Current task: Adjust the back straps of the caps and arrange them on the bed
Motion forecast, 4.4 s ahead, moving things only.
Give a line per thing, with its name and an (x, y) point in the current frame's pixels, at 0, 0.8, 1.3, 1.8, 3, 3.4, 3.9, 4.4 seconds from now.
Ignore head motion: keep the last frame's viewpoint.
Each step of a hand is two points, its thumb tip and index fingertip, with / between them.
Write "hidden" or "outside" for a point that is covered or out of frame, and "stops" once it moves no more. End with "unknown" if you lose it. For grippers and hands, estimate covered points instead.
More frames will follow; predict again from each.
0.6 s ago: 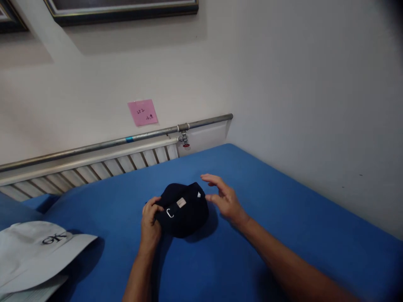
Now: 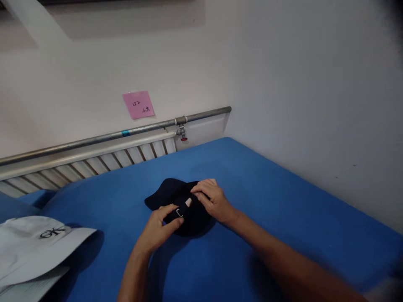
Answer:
dark navy cap: (181, 206) (180, 206) (181, 206) (182, 206) (182, 210) (182, 210) (189, 209) (192, 205)
left hand: (184, 217)/(185, 209) (185, 215)/(189, 205) (183, 215)/(190, 206) (176, 219)/(185, 210) (184, 218)/(190, 216) (185, 219)/(187, 214) (156, 207)/(163, 197) (152, 216)/(163, 206)
right hand: (198, 192)/(192, 194) (193, 204)/(188, 203) (200, 196)/(191, 196) (197, 203)/(192, 207) (198, 204)/(188, 204) (197, 202)/(194, 207) (216, 175)/(216, 173) (224, 172)/(226, 170)

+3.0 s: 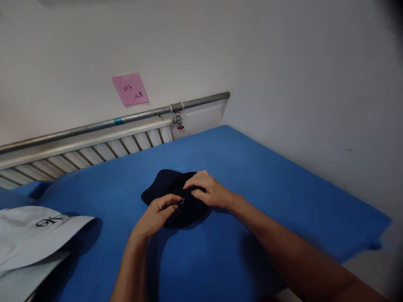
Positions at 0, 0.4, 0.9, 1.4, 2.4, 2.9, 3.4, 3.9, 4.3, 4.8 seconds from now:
dark navy cap: (178, 196) (178, 197) (185, 195) (188, 192) (52, 207) (60, 205) stops
left hand: (180, 204)/(186, 202) (180, 205)/(183, 200) (152, 195)/(159, 185) (149, 203)/(160, 194) (71, 209)/(67, 213) (86, 209)/(90, 212) (154, 185)/(152, 185) (152, 180)/(154, 184) (133, 181)/(149, 193) (126, 181)/(141, 196)
right hand: (194, 190)/(184, 191) (192, 188)/(190, 194) (212, 162)/(213, 160) (220, 159)/(222, 157) (222, 163)/(221, 159) unknown

